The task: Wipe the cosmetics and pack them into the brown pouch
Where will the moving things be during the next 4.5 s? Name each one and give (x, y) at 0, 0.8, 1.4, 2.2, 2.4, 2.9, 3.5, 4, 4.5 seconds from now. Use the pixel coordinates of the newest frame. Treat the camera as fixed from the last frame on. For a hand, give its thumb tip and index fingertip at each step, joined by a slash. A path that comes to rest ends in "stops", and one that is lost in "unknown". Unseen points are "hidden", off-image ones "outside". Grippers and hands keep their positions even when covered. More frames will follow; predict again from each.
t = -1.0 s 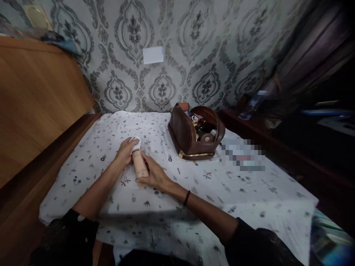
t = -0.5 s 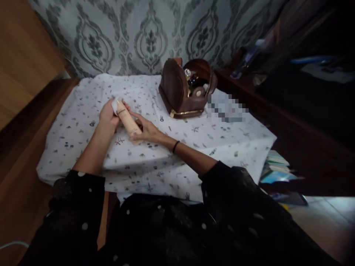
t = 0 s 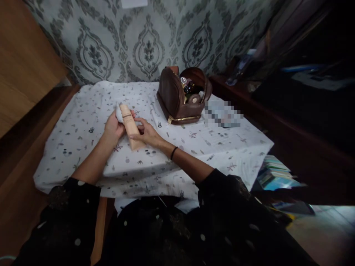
peach cosmetic tube: (130, 126) (135, 128) (136, 110) (138, 116) (135, 115) (140, 108) (152, 105) (147, 125) (139, 124)
white wipe: (119, 115) (126, 114) (128, 107) (129, 106) (123, 113) (139, 112) (141, 115) (137, 129) (161, 122)
left hand: (120, 109)/(126, 107) (129, 99)/(131, 107) (129, 87)/(130, 95) (131, 105)/(132, 106) (128, 96)/(127, 101) (138, 100)/(141, 102) (140, 116)/(145, 107) (134, 126)/(141, 120) (156, 126)/(161, 124)
right hand: (129, 137)/(131, 121) (132, 132)/(132, 119) (140, 118)/(135, 108) (137, 121)/(135, 111) (139, 121)/(136, 112) (141, 118)/(138, 112) (152, 114)/(150, 109) (153, 129)/(150, 122) (157, 129)/(154, 115)

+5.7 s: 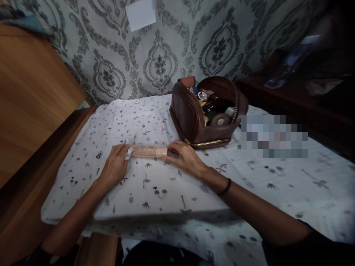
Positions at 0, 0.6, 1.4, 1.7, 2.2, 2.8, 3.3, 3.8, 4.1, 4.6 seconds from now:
peach cosmetic tube: (148, 151) (142, 151) (145, 153) (146, 152) (135, 157) (144, 157) (136, 158) (146, 158) (143, 158) (135, 160)
white wipe: (129, 152) (167, 149) (125, 149) (131, 147) (163, 150) (124, 158) (162, 148) (133, 154) (123, 157) (161, 153)
left hand: (124, 157)/(131, 146) (162, 161)/(172, 147) (122, 153)/(126, 142) (127, 156)/(134, 144) (156, 161)/(165, 149) (116, 168)/(126, 155) (151, 166)/(163, 152) (127, 167)/(136, 152) (118, 171)/(126, 155) (154, 167)/(165, 151)
right hand: (162, 157)/(169, 155) (164, 157)/(165, 150) (160, 160)/(165, 152) (162, 160)/(164, 150) (163, 160)/(163, 150) (161, 161)/(160, 149) (161, 165)/(163, 156) (160, 165)/(163, 155) (160, 160)/(162, 154) (161, 164)/(162, 156)

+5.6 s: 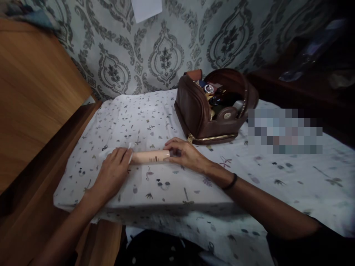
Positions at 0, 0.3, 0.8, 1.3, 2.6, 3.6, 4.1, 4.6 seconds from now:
peach cosmetic tube: (148, 157) (130, 160) (157, 152) (160, 155) (148, 158) (146, 150) stops
white wipe: (129, 151) (160, 149) (150, 141) (151, 149) (133, 159) (119, 149) (122, 148) (127, 146)
left hand: (123, 161)/(132, 150) (154, 164)/(161, 151) (145, 155)/(151, 147) (148, 165)/(157, 150) (142, 164)/(136, 156) (120, 134)/(121, 146) (112, 123)/(116, 137) (120, 125)/(130, 137)

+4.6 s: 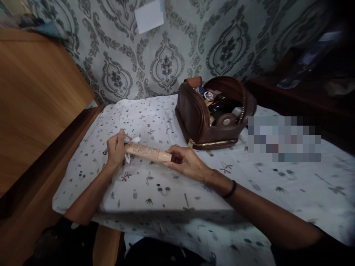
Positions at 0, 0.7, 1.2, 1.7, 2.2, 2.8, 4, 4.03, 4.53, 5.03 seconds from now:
peach cosmetic tube: (148, 153) (150, 142) (154, 145) (150, 142) (156, 128) (174, 129) (188, 156) (187, 157) (208, 174) (264, 116)
white wipe: (128, 150) (113, 129) (123, 127) (127, 128) (153, 140) (160, 151) (148, 159) (148, 160) (160, 150) (199, 142)
left hand: (122, 129)/(131, 141) (93, 114)/(116, 128) (144, 131)/(138, 138) (111, 114)/(122, 117) (140, 118)/(149, 125) (175, 153)/(166, 141) (156, 164)/(153, 144) (156, 164)/(154, 146) (168, 142)/(166, 161) (220, 140)/(201, 156)
right hand: (163, 164)/(166, 160) (171, 145)/(170, 148) (172, 146)/(169, 148) (168, 154)/(165, 150) (170, 150)/(167, 147) (168, 151)/(171, 158) (189, 157)/(184, 155) (189, 158)/(183, 157) (188, 178)/(192, 154) (249, 135)/(242, 137)

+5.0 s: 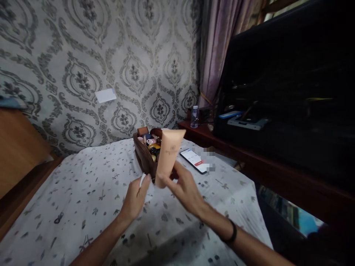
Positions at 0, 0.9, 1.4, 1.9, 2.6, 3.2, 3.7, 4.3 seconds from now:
peach cosmetic tube: (168, 157) (156, 140) (155, 141) (153, 140) (151, 138) (155, 139) (154, 137) (155, 141)
white wipe: (143, 180) (135, 186) (138, 188) (122, 178) (110, 175) hidden hidden hidden
brown leather pouch: (151, 154) (151, 154) (151, 154) (151, 154) (151, 154) (156, 155) stops
left hand: (152, 175)/(147, 190) (143, 182)/(139, 194) (145, 184)/(139, 196) (130, 176)/(126, 185) (114, 178)/(110, 170) unknown
right hand: (158, 171)/(161, 170) (153, 141)/(157, 140) (158, 146)/(160, 147) (156, 142)/(159, 142) (154, 144)/(157, 148) (159, 128)/(153, 135) (153, 138)/(151, 135) (151, 138)/(155, 141)

